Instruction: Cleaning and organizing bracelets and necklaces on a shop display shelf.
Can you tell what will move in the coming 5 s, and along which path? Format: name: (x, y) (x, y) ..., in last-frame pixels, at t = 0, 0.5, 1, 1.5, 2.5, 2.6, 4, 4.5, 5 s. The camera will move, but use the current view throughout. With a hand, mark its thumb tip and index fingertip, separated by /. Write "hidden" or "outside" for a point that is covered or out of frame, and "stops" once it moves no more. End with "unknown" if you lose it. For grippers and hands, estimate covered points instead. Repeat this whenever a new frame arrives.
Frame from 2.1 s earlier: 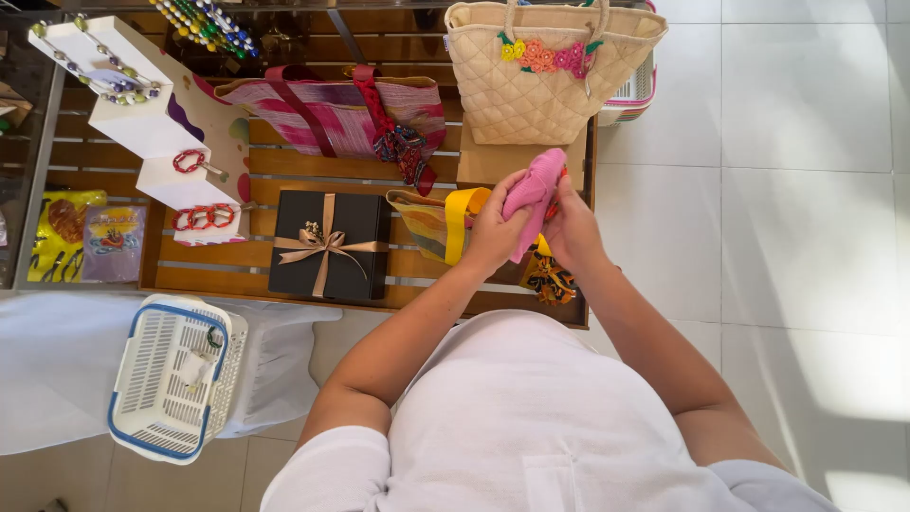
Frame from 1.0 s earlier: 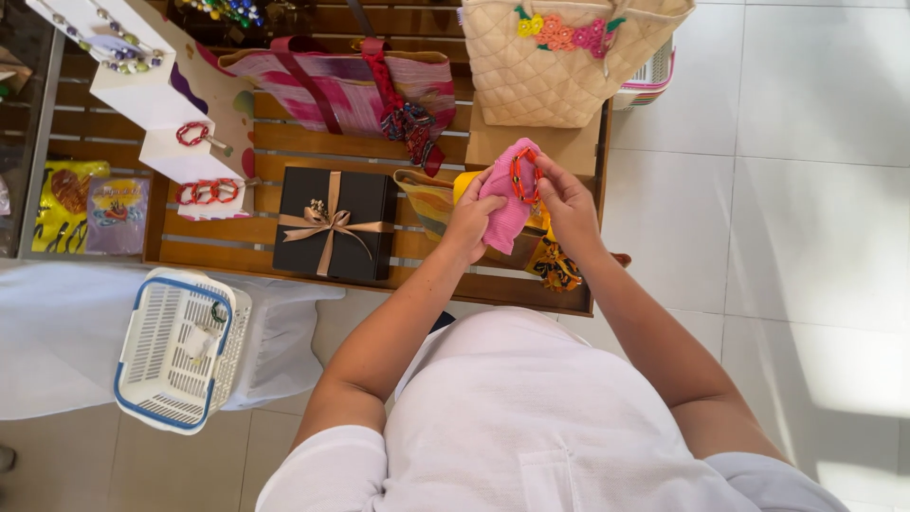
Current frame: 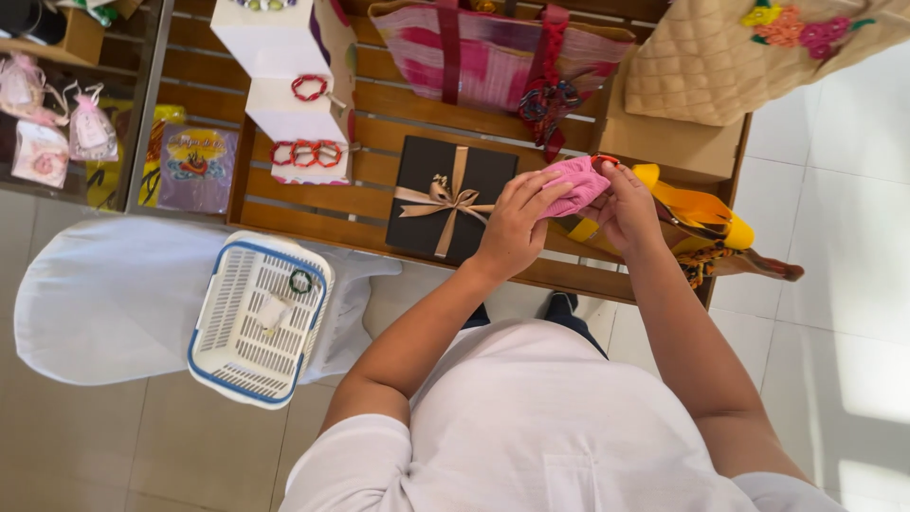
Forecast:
pink cloth: (572, 186) (479, 188) (428, 151) (298, 119) (231, 92) (234, 91) (270, 94) (275, 89) (283, 87)
orange beaded bracelet: (604, 166) (577, 153) (478, 146) (351, 113) (276, 60) (277, 56) (261, 45) (263, 45) (282, 47)
left hand: (542, 209)/(574, 183) (472, 212)/(468, 175) (426, 170)/(414, 131) (297, 132)/(283, 108) (231, 102)/(217, 86) (234, 100)/(220, 84) (273, 105)/(260, 89) (282, 101)/(268, 84) (284, 101)/(272, 82)
right hand: (610, 163)/(605, 165) (600, 134)/(587, 135) (492, 140)/(485, 114) (361, 114)/(364, 100) (291, 63)/(294, 45) (294, 61)/(297, 42) (335, 59)/(327, 55) (288, 74)/(293, 74) (326, 71)/(333, 68)

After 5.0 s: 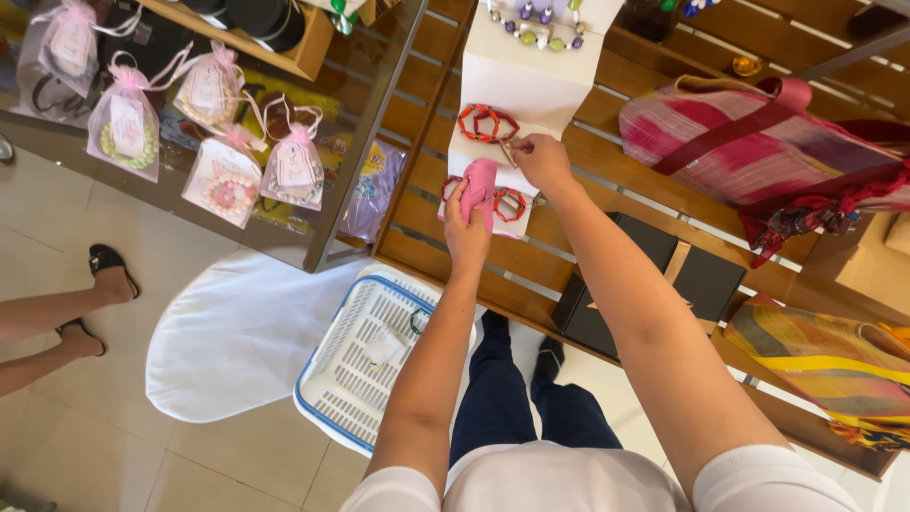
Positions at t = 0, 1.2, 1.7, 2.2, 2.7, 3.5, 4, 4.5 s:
pink cloth: (479, 189) (375, 355) (372, 377) (374, 391) (519, 477) outside outside outside
orange beaded bracelet: (478, 122) hidden hidden hidden (469, 249) stops
green beaded bracelet: (421, 321) (421, 321) (403, 320) (401, 336) (573, 446) outside outside outside
left hand: (475, 206)/(467, 177) (377, 369)/(355, 349) (371, 392)/(359, 367) (371, 408)/(358, 378) (505, 480)/(512, 456) outside outside outside
right hand: (512, 156)/(517, 151) (422, 336)/(418, 330) (409, 319)/(417, 305) (404, 339)/(412, 332) (574, 457)/(576, 438) outside outside outside

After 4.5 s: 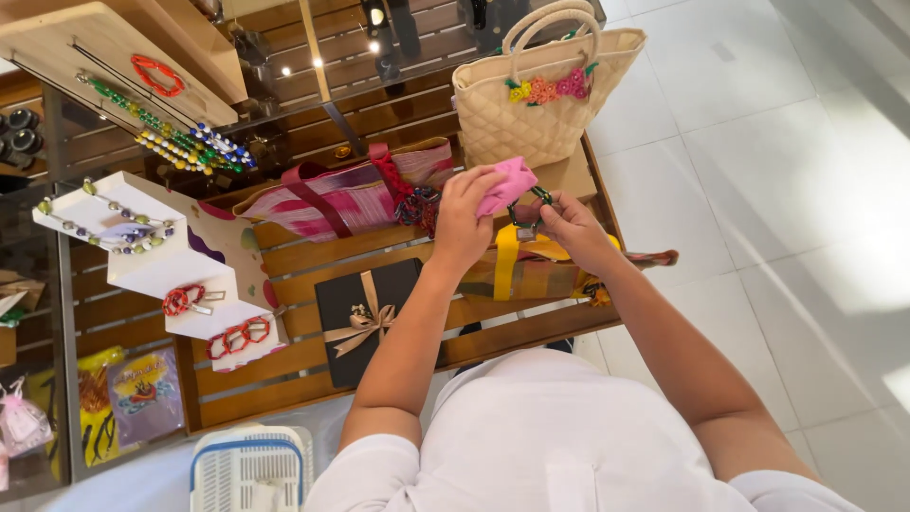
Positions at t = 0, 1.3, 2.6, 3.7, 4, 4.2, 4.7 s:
pink cloth: (506, 185) (624, 179) (607, 231) (573, 196) (605, 194) (675, 191) (747, 230)
green beaded bracelet: (530, 205) (640, 162) (643, 196) (599, 207) (633, 196) (665, 207) (762, 201)
left hand: (491, 200)/(507, 176) (599, 206)/(639, 178) (614, 232)/(599, 197) (556, 221)/(574, 190) (582, 222)/(610, 186) (656, 212)/(688, 188) (723, 249)/(768, 232)
right hand: (545, 206)/(538, 204) (658, 155)/(641, 158) (630, 207)/(631, 200) (619, 187)/(609, 199) (659, 178)/(648, 190) (685, 180)/(675, 190) (786, 184)/(771, 191)

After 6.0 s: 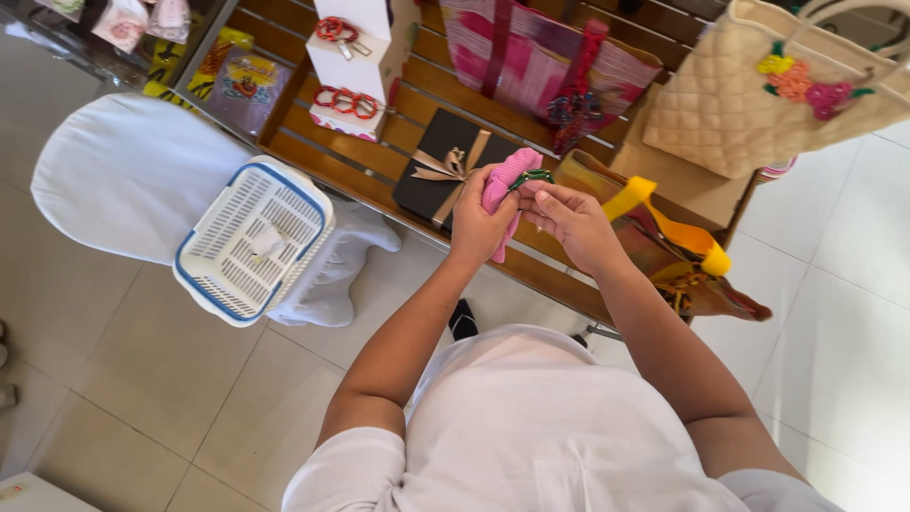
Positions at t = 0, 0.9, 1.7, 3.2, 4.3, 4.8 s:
pink cloth: (508, 188) (449, 134) (335, 20) (323, 4) stops
orange beaded bracelet: (330, 28) (330, 28) (330, 28) (330, 28) outside outside
green beaded bracelet: (530, 182) (476, 137) (413, 12) outside outside outside
dark red beaded bracelet: (343, 31) (343, 31) (343, 31) (343, 31) outside outside
left hand: (518, 198)/(503, 168) (460, 132)/(443, 118) outside/(331, 18) outside outside outside
right hand: (538, 193)/(527, 182) (481, 128)/(478, 123) outside outside outside outside

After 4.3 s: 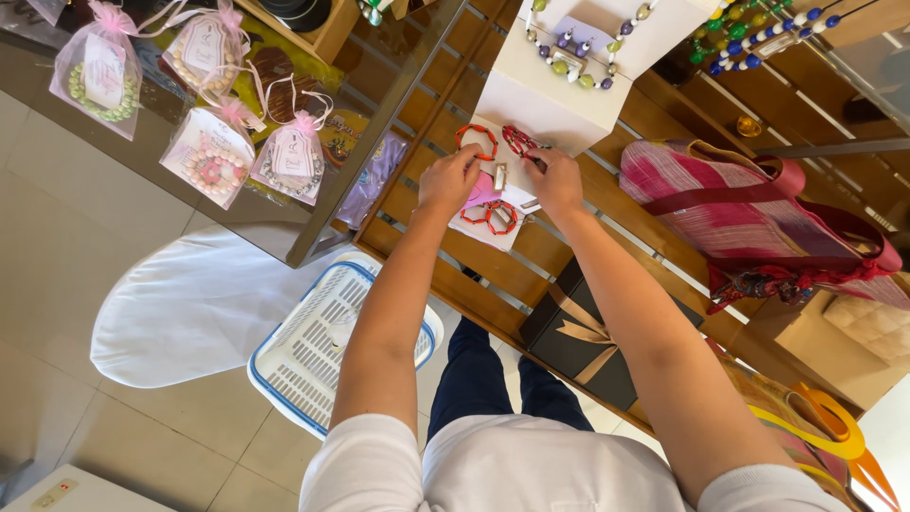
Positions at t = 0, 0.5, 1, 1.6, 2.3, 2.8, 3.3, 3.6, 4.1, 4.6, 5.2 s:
pink cloth: (481, 191) (481, 209) (490, 218) (501, 224) (523, 237) (525, 250) (526, 301) (530, 307) (521, 347) (592, 465) outside
green beaded bracelet: (542, 156) (546, 161) (531, 164) (547, 171) (543, 170) (537, 165) (524, 149) stops
left hand: (476, 165)/(480, 156) (477, 179)/(476, 152) (487, 191)/(485, 161) (496, 197)/(494, 159) (517, 202)/(515, 201) (524, 215)/(523, 214) (530, 268)/(531, 262) (536, 275)/(536, 268) (520, 314)/(523, 305) (579, 432)/(587, 428) outside
right hand: (523, 163)/(526, 156) (518, 177)/(515, 167) (521, 177)/(523, 158) (565, 185)/(557, 168) (557, 202)/(559, 193) (566, 194)/(552, 176) (564, 188)/(558, 173) (564, 184)/(556, 168) (567, 289)/(565, 263) (642, 472)/(609, 443) outside/(627, 501)

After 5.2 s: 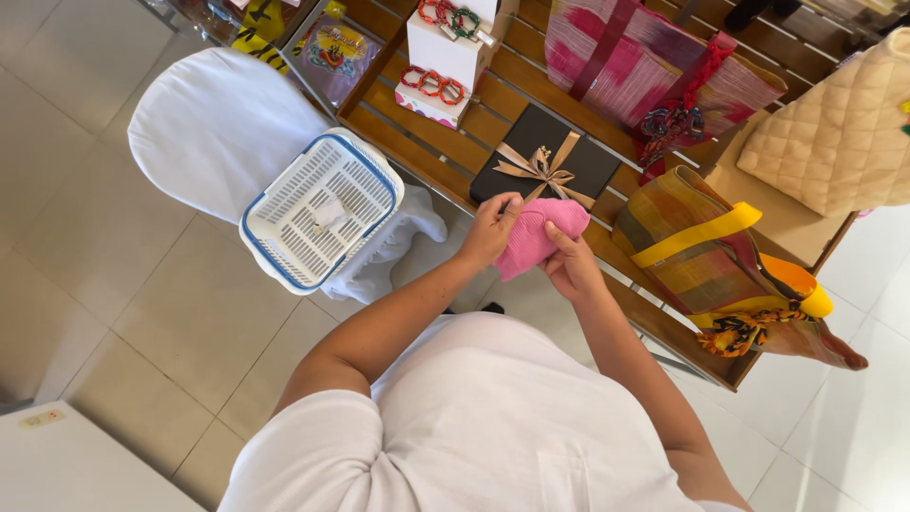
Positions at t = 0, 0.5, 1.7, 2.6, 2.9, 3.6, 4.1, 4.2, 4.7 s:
pink cloth: (540, 233) (526, 203) (409, 88) outside outside stops
orange beaded bracelet: (431, 10) (431, 10) (431, 10) (431, 10) outside outside outside outside outside
green beaded bracelet: (465, 21) (465, 21) (465, 21) (465, 21) (465, 21) (465, 21) (482, 0) stops
dark red beaded bracelet: (448, 14) (448, 14) (448, 14) (448, 14) (448, 14) outside outside stops
left hand: (518, 202)/(522, 200) (521, 202)/(512, 171) (407, 65)/(403, 70) outside outside outside outside outside outside
right hand: (551, 224)/(554, 213) (520, 207)/(526, 199) (416, 81)/(426, 82) outside outside outside outside stops

